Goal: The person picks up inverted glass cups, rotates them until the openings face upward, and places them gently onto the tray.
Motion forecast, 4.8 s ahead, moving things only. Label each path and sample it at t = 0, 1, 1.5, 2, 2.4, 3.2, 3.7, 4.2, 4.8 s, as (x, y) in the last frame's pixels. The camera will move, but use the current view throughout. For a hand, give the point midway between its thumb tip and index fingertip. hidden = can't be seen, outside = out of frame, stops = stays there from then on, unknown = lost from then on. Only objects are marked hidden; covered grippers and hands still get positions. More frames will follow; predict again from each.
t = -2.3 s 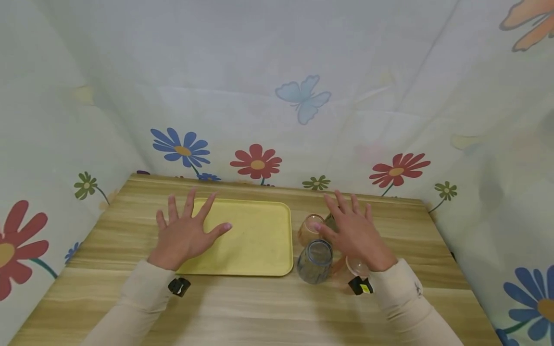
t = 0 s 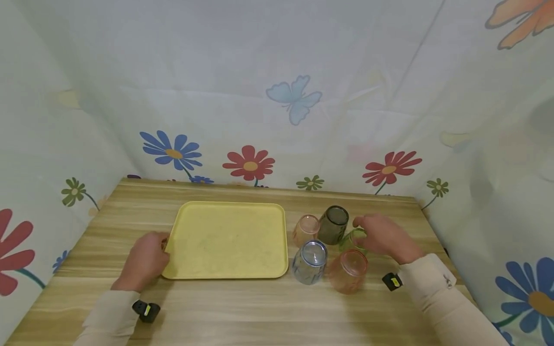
light green glass cup: (354, 241) (352, 242) (352, 241) (353, 240) (355, 239) (361, 233) (362, 231) (361, 229) (354, 223)
right hand: (346, 234) (348, 241) (346, 239) (346, 237) (349, 235) (353, 228) (354, 224) (353, 221) (344, 217)

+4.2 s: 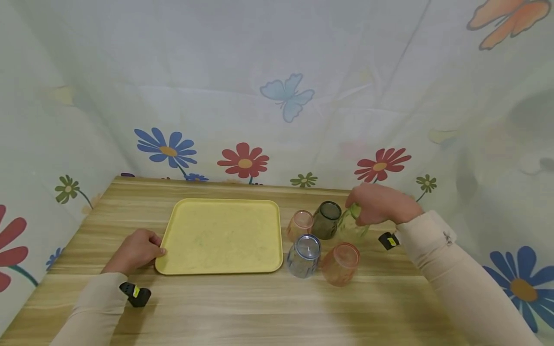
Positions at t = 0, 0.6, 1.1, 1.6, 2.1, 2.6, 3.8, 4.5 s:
light green glass cup: (352, 223) (346, 217) (331, 214) (317, 210) (307, 210) (296, 210) (268, 211) (261, 212)
right hand: (345, 216) (336, 212) (324, 208) (308, 207) (300, 205) (290, 204) (263, 206) (254, 205)

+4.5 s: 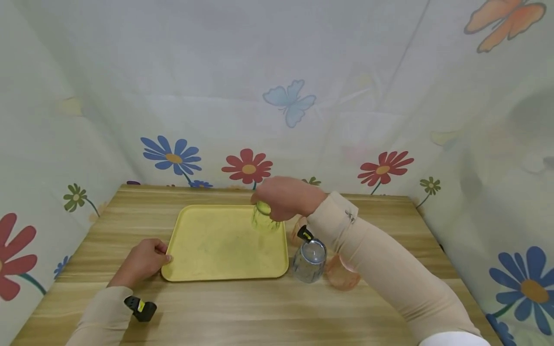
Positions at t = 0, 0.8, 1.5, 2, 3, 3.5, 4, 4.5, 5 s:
light green glass cup: (266, 216) (252, 215) (240, 216) (233, 216) (221, 216) (222, 216) (222, 210) stops
left hand: (166, 252) (167, 252) (167, 252) (167, 252) (205, 222) (213, 218) (211, 214) (213, 211) (217, 208)
right hand: (258, 209) (244, 206) (234, 205) (227, 205) (224, 204) (224, 205) (228, 202) (232, 203) (216, 212)

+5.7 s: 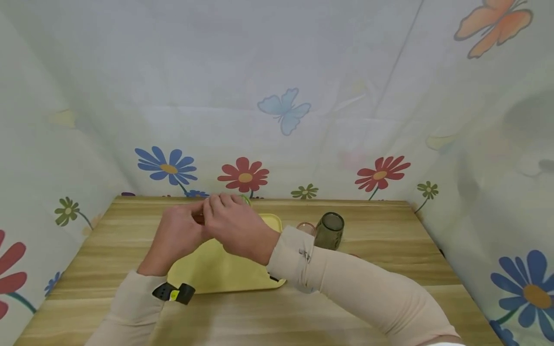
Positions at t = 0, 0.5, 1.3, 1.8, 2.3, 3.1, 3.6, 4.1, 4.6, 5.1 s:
light green glass cup: (232, 209) (224, 210) (230, 204) (238, 207) (245, 208) (257, 203) (265, 199) stops
left hand: (215, 216) (218, 209) (183, 219) (167, 248) (163, 256) stops
right hand: (209, 215) (215, 216) (222, 203) (229, 205) (235, 198) (248, 197) (257, 192) stops

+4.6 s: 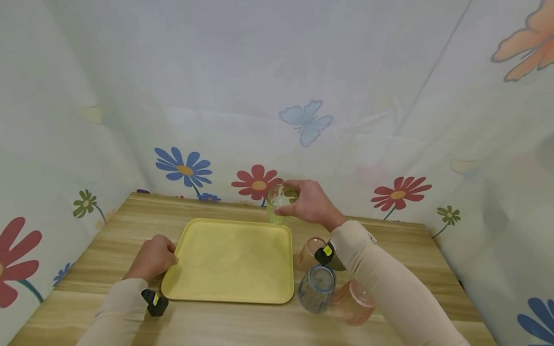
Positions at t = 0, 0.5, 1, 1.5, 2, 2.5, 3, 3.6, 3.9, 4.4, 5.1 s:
light green glass cup: (279, 204) (279, 205) (280, 206) (280, 207) (281, 209) (281, 211) (280, 214) (279, 217) (278, 219) (278, 225) (277, 227)
right hand: (272, 196) (272, 197) (274, 198) (274, 200) (274, 202) (274, 203) (273, 206) (272, 209) (271, 211) (270, 218) (269, 220)

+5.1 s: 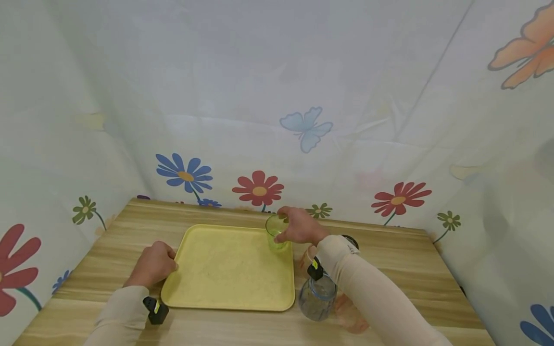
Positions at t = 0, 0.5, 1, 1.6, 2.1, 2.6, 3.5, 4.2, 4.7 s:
dark smoky green glass cup: (345, 249) (345, 249) (345, 249) (345, 249) (345, 249) (345, 249) (345, 249) (354, 258) (354, 257)
right hand: (270, 225) (271, 226) (273, 226) (272, 225) (276, 223) (295, 224) (332, 239) (332, 247) (335, 246)

